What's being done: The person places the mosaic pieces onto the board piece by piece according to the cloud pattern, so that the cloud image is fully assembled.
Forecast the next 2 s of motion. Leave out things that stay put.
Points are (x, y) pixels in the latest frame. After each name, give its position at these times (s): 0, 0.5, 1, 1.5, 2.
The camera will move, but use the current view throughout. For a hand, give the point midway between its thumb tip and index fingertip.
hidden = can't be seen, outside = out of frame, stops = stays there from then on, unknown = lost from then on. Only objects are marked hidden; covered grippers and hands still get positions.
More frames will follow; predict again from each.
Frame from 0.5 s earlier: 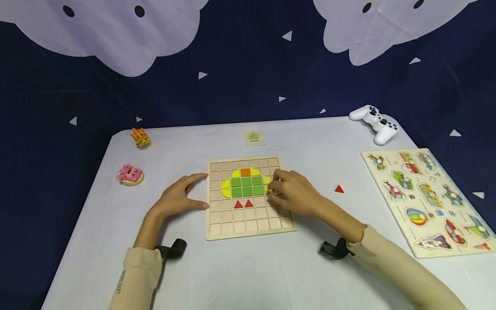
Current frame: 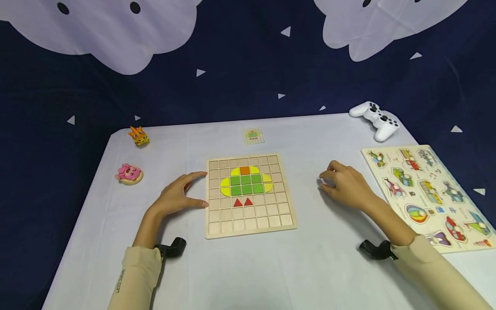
red triangle mosaic piece: (338, 187) (338, 187) (337, 187) (304, 190) (266, 200)
right hand: (321, 182) (340, 187) (337, 190) (306, 191) (267, 202)

